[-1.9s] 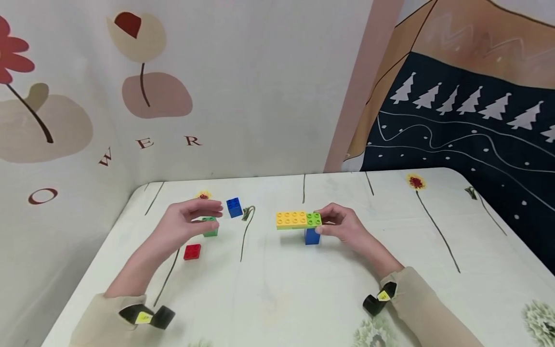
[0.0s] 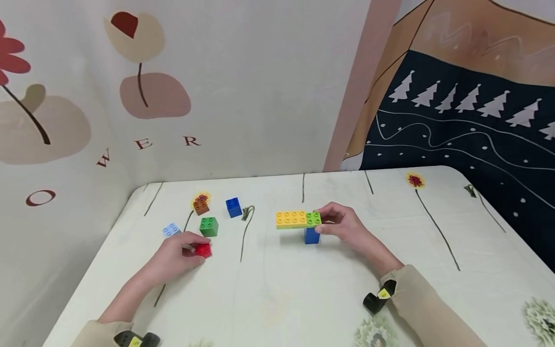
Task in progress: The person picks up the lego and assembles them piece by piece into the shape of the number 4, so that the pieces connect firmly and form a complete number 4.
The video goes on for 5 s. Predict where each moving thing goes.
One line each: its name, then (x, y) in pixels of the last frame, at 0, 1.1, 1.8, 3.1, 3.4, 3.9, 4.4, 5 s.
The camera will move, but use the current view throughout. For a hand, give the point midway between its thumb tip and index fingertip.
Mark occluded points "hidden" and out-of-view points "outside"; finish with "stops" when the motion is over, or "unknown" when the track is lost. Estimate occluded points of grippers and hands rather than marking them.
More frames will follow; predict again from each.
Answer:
red lego brick: (203, 251) (239, 219) (283, 214) (313, 216) stops
left hand: (199, 251) (235, 222) (279, 214) (308, 217) stops

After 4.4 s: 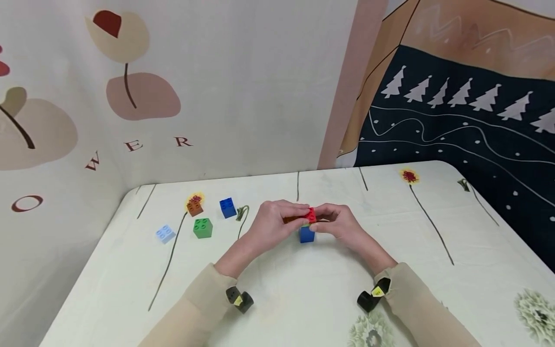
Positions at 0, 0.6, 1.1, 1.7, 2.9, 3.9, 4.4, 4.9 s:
green lego brick: (203, 227) (203, 227) (203, 227) hidden (203, 228) (211, 222) (242, 212) (275, 207)
left hand: (302, 217) (302, 219) (303, 219) (240, 202) (197, 226) (205, 222) (235, 211) (269, 206)

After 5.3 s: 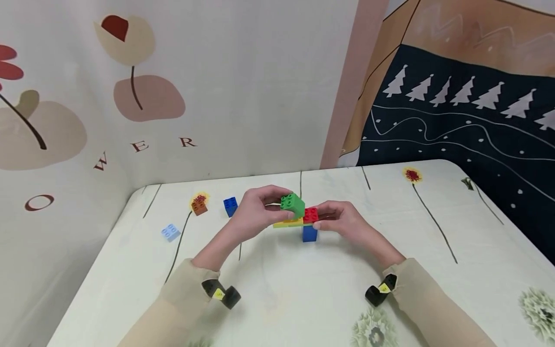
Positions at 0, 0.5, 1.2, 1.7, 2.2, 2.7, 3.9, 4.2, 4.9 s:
green lego brick: (293, 205) (303, 206) (305, 205) (306, 206) stops
left hand: (286, 205) (296, 206) (299, 205) (300, 206) (302, 208) (303, 208) (307, 209) (307, 210) (261, 192)

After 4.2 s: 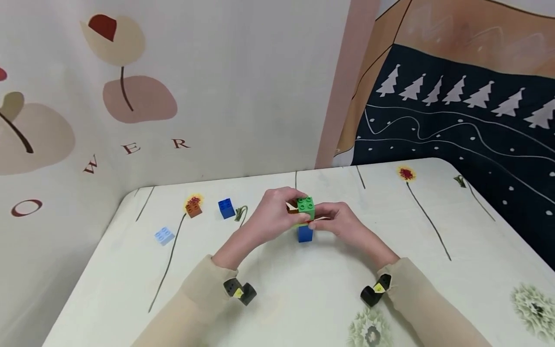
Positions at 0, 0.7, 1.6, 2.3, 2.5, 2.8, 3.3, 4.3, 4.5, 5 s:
dark blue lego brick: (226, 208) (226, 208) (226, 208) (226, 208) (226, 207) (226, 207) (227, 209) (256, 214) (261, 214) (262, 213)
left hand: (302, 210) (256, 193) (210, 200) (218, 200) (219, 203) (219, 205) (221, 207) (250, 213) (254, 213) (257, 213)

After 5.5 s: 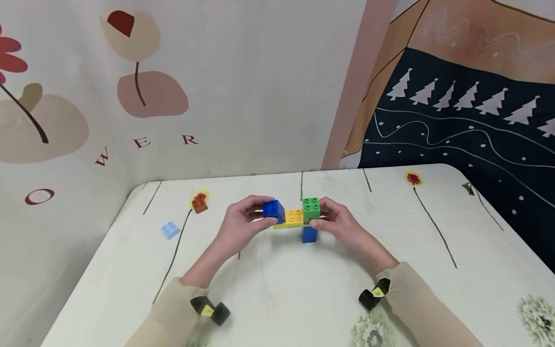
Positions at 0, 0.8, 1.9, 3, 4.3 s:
left hand: (267, 211) (271, 209) (275, 210) (276, 210) (217, 208)

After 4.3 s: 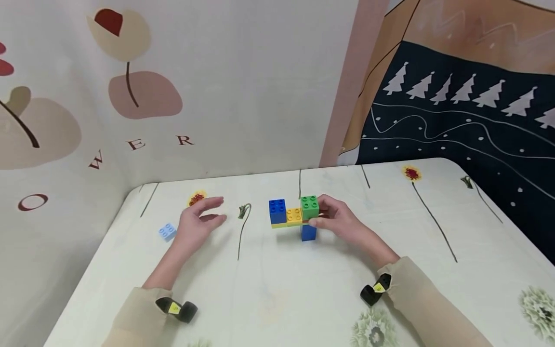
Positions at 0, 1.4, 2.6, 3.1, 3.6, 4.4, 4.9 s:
brown lego brick: hidden (198, 201) (211, 205) (227, 203) (246, 200) (281, 198) (299, 194)
left hand: (215, 209) (192, 196) (203, 202) (219, 202) (239, 198) (276, 196) (295, 193)

